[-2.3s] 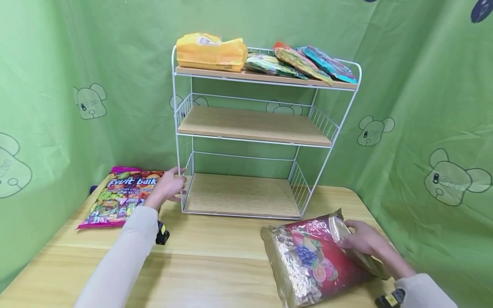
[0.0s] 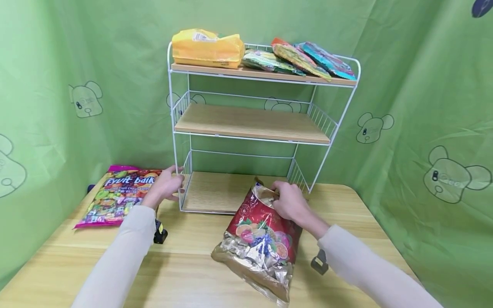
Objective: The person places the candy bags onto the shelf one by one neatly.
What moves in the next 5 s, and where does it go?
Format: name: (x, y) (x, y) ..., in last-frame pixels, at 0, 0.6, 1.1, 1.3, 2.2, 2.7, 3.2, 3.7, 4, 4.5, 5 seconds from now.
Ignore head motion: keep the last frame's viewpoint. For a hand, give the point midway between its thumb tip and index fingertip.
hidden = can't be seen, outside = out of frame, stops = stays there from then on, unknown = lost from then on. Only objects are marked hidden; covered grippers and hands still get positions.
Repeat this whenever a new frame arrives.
right hand: (287, 197) (282, 197) (294, 193) (300, 198) (288, 214) (291, 220) (282, 225) (283, 222) (281, 220) (284, 219) (285, 216)

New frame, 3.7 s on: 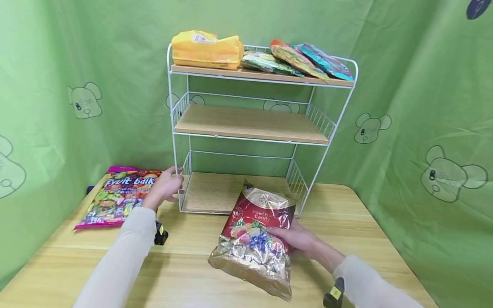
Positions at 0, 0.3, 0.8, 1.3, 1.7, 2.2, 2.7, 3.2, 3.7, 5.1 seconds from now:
red and gold fruit candy bag: (255, 238) (256, 237) (256, 237) (257, 235) (258, 234) (258, 227) (259, 222) (260, 214) (262, 204) (270, 140)
right hand: (282, 221) (281, 220) (283, 219) (284, 216) (284, 215) (285, 208) (287, 200) (288, 193) (292, 183) (307, 119)

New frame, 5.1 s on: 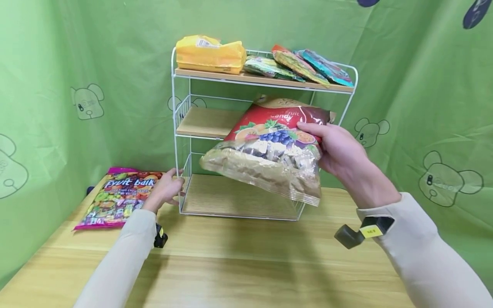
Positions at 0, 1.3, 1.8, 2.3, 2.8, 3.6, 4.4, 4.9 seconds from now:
red and gold fruit candy bag: (271, 143) (267, 123) (265, 122) (244, 128) (235, 121) (232, 122) (228, 120) (218, 118)
right hand: (308, 123) (296, 122) (293, 126) (281, 129) (277, 124) (267, 126) (253, 136) (244, 132)

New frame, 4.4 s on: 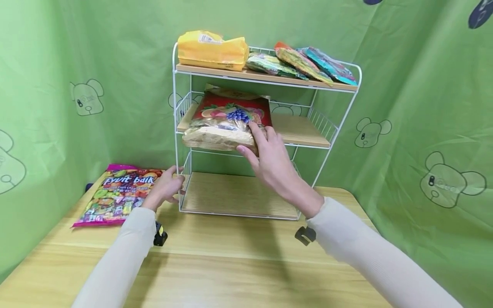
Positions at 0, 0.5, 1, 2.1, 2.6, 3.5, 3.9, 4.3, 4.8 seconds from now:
red and gold fruit candy bag: (229, 118) (219, 116) stops
right hand: (255, 135) (246, 130) (243, 129) (292, 133) (334, 148) (324, 177) (318, 180) (317, 182) (316, 183)

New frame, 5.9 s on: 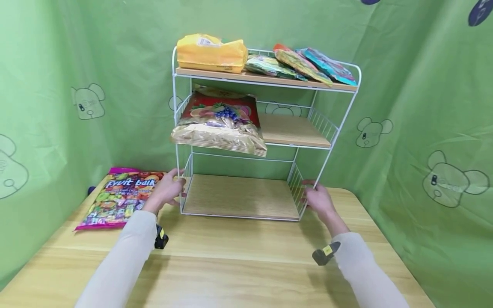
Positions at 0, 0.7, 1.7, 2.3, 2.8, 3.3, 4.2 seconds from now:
left hand: (197, 174) (198, 174) (198, 174) (198, 186) (182, 191) (141, 192) (129, 196)

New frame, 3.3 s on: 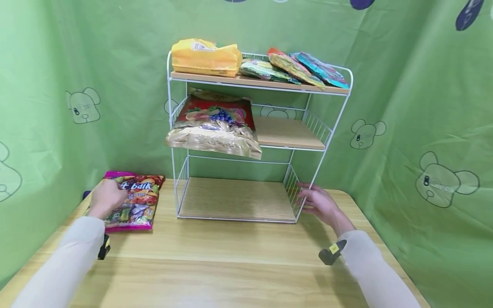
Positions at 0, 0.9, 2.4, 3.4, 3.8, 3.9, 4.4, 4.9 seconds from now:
pink multicolored fruit candy bag: (122, 202) (122, 202) (133, 208) (139, 215) stops
left hand: (136, 195) (124, 199) (140, 208) unknown

